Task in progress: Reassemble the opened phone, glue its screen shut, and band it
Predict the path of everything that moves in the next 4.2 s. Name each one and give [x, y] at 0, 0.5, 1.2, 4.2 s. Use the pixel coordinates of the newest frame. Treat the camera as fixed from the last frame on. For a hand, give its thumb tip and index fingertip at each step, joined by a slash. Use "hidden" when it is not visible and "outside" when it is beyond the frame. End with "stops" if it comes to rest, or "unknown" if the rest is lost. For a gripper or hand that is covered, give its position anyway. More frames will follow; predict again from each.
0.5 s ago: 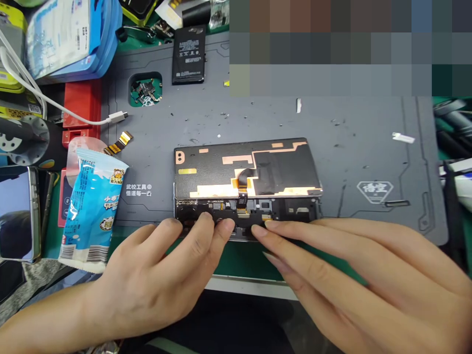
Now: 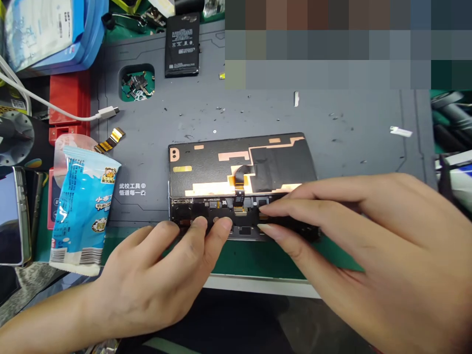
left hand: [182, 249]/[222, 224] [184, 247]/[220, 225] [186, 251]/[222, 228] [176, 244]/[193, 227]
right hand: [272, 222]/[265, 211] [271, 219]/[269, 207] [251, 220]/[256, 196] [239, 240]/[221, 208]

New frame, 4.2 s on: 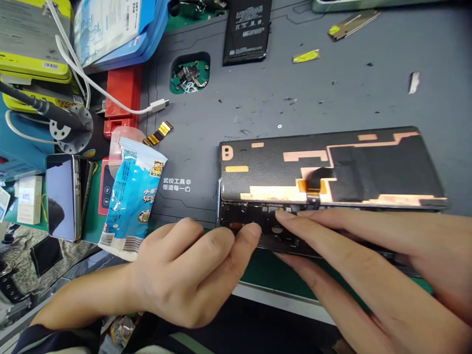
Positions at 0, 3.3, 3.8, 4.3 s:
left hand: [226, 244]/[250, 229] [198, 234]/[261, 220] [240, 275]/[273, 259] [249, 303]/[297, 313]

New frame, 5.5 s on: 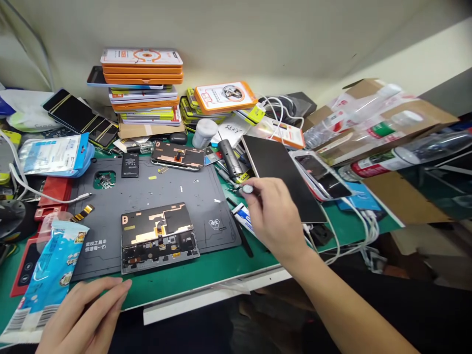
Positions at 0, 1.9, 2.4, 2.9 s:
grey precision screwdriver: [239, 188] hidden [210, 188] [181, 191]
left hand: [109, 291]/[128, 289] [102, 273]/[114, 258] [111, 249]/[120, 236] [109, 257]/[120, 248]

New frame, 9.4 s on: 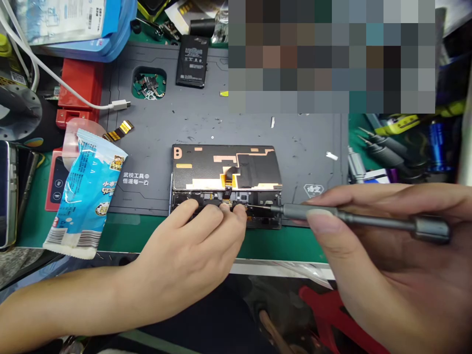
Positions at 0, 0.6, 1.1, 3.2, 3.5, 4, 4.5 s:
grey precision screwdriver: [350, 218] [341, 209] [343, 207] hidden [301, 209] [302, 202] [306, 213]
left hand: [227, 229]/[245, 209] [225, 226]/[245, 208] [227, 227]/[245, 208] [225, 231]/[246, 203] [210, 228]/[237, 201] [202, 229]/[232, 210] [206, 219]/[220, 203]
right hand: [285, 229]/[351, 220] [289, 214]/[359, 199] [302, 209]/[359, 199] unknown

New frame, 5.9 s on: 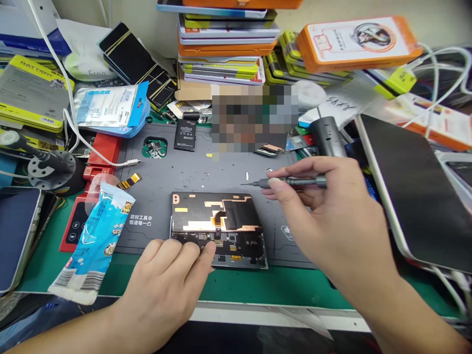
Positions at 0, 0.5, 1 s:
grey precision screwdriver: [288, 183] [300, 232] [316, 298]
left hand: [198, 264]/[214, 245] [228, 285]/[214, 263] [218, 275]/[222, 271]

